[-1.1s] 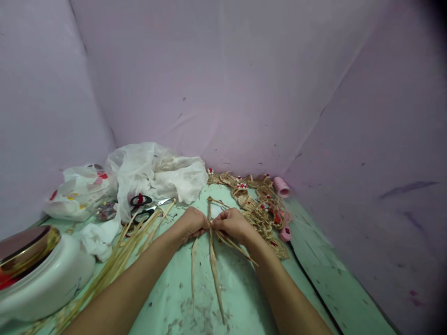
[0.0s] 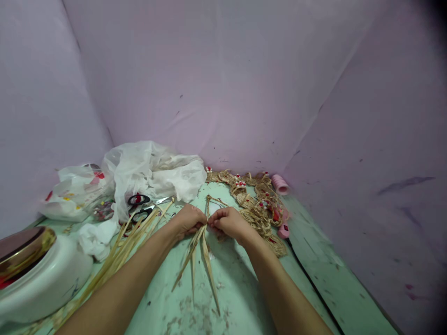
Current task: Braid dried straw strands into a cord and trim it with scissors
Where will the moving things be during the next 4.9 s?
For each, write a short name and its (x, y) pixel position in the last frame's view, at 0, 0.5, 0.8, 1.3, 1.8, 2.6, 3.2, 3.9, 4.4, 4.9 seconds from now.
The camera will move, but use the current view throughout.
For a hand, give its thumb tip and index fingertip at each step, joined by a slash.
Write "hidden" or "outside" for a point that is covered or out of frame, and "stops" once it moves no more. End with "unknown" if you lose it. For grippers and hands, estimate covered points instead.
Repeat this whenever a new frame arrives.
straw braid with loose ends: (206, 225) (208, 225) (207, 225) (207, 226) (208, 225) (211, 217) (211, 227) stops
left hand: (207, 223)/(200, 224) (207, 222)/(202, 224) (206, 226)/(202, 226) (205, 227)/(204, 227) (204, 227)/(204, 230) (216, 238)/(214, 236) (209, 228)/(209, 231) (207, 226)/(205, 230) (207, 226)/(206, 228) (206, 230)/(204, 235)
right hand: (215, 227)/(209, 224) (208, 227)/(206, 218) (208, 224)/(209, 229) (210, 226)/(211, 227) (209, 224)/(211, 227) (213, 224)/(214, 223) (213, 228)/(211, 229) (210, 237)/(210, 241) (210, 230)/(209, 230) (210, 228)/(212, 229)

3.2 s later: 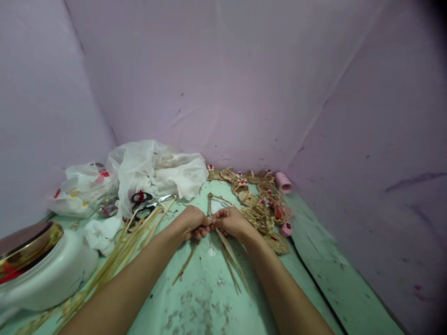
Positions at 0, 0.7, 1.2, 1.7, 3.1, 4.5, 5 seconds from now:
straw braid with loose ends: (212, 224) (209, 224) (208, 224) (209, 226) (209, 227) hidden (205, 242)
right hand: (214, 225)/(212, 226) (211, 233)/(211, 238) (211, 227)/(210, 227) (211, 226)/(214, 226) (215, 229)/(214, 227) (155, 216)/(154, 218) (149, 220)/(149, 219)

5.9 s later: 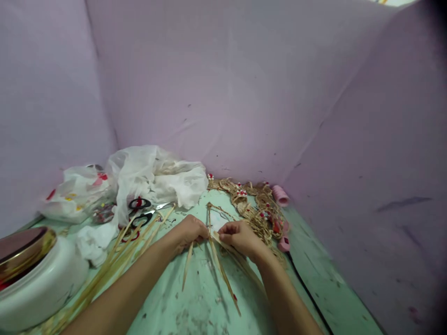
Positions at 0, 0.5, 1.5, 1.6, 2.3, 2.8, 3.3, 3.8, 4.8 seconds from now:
single dried straw strand: (239, 260) (246, 261) (235, 233) (232, 237) (234, 261) (235, 260) (221, 271) (206, 283) (172, 294)
right hand: (222, 238)/(220, 237) (221, 233)/(218, 230) (241, 223)/(236, 222) (229, 226)/(226, 224) (216, 237)/(211, 235) (216, 236)/(214, 241) (212, 238)/(210, 243) (214, 241)/(211, 246) (214, 240)/(216, 237)

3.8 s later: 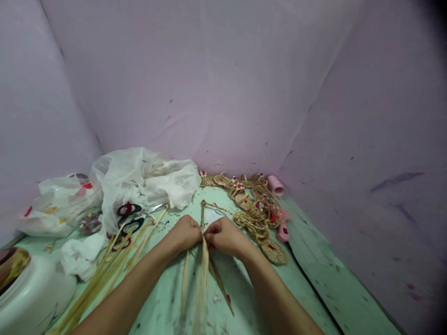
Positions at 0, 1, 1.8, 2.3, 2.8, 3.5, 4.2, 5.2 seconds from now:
straw braid with loose ends: (203, 235) (204, 235) (205, 225) (206, 235) (207, 237) (207, 242) (205, 241) (209, 236)
single dried straw strand: (203, 284) (166, 300) hidden hidden hidden hidden hidden hidden
left hand: (198, 239)/(198, 242) (203, 237)/(200, 240) (209, 250)/(210, 247) (206, 234)/(208, 240) (206, 241)/(203, 244) (206, 242)/(200, 245) (203, 246)/(201, 248) (213, 256)/(209, 254)
right hand: (209, 240)/(206, 245) (208, 238)/(210, 236) (210, 238)/(210, 236) (208, 236)/(209, 238) (213, 240)/(214, 245) (212, 237)/(212, 238) (206, 242)/(214, 243) (211, 247)/(214, 246)

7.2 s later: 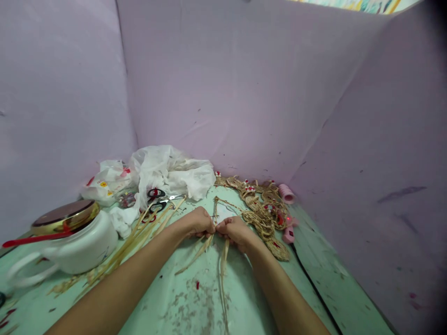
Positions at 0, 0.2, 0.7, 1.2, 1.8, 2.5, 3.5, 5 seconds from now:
left hand: (211, 232)/(209, 234) (210, 233)/(209, 236) (222, 239)/(219, 238) (216, 231)/(216, 235) (214, 230)/(212, 233) (214, 232)/(208, 233) (212, 222)/(213, 226) (215, 235)/(211, 236)

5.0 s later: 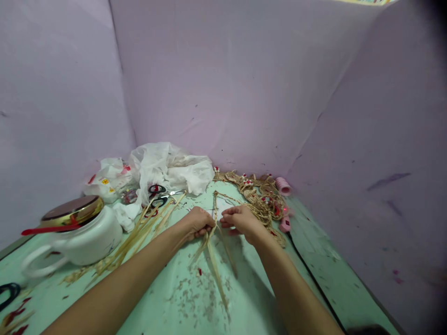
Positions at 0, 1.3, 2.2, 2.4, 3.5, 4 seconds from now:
left hand: (214, 226)/(211, 227) (217, 249)/(219, 243) (215, 231)/(212, 233) (214, 231)/(211, 233) (213, 227)/(209, 227) (209, 234)/(206, 237)
right hand: (221, 220)/(220, 219) (219, 231)/(219, 227) (218, 231)/(218, 230) (221, 232)/(221, 233) (217, 223)/(216, 225) (215, 230)/(220, 231)

